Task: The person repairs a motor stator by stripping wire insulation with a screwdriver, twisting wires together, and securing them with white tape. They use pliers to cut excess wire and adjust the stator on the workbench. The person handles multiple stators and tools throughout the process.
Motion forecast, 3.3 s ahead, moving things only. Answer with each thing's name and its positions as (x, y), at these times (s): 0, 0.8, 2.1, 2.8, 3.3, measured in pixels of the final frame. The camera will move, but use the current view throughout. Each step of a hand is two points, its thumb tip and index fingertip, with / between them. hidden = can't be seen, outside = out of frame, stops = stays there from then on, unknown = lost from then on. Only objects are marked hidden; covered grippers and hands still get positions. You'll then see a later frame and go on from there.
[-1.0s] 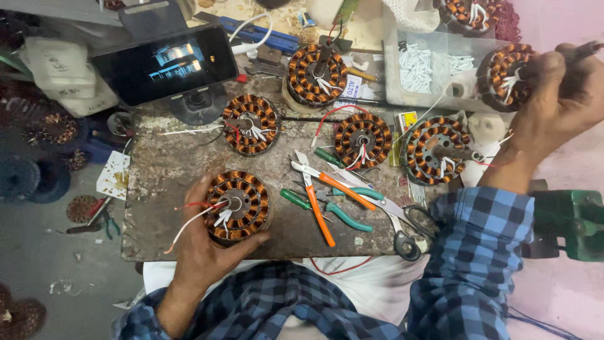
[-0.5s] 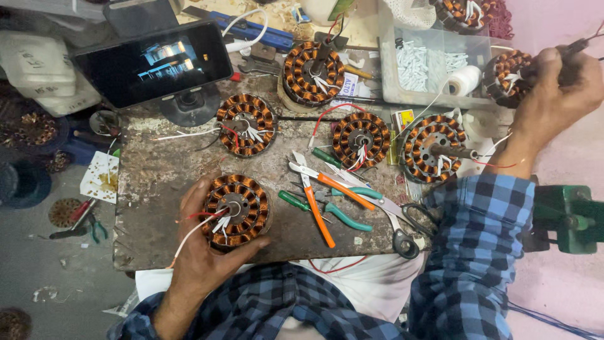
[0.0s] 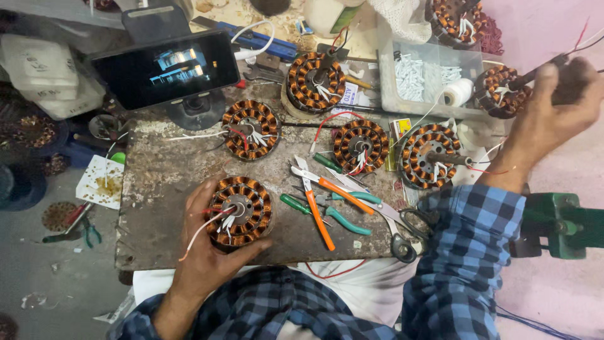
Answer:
copper-wound stator with red and white leads: (239, 211) (240, 205) (237, 201) (217, 205) (161, 196)
copper-wound stator with steel shaft: (316, 81) (313, 88) (303, 301) (281, 261) (275, 231)
left hand: (267, 245)/(210, 181) (263, 245)/(198, 185) (297, 339)/(261, 304) (247, 229)/(177, 191) (235, 264)/(213, 243)
right hand: (554, 66)/(569, 63) (316, 71)/(325, 62) (315, 250)/(297, 231) (298, 224)/(292, 203) (270, 193)/(261, 181)

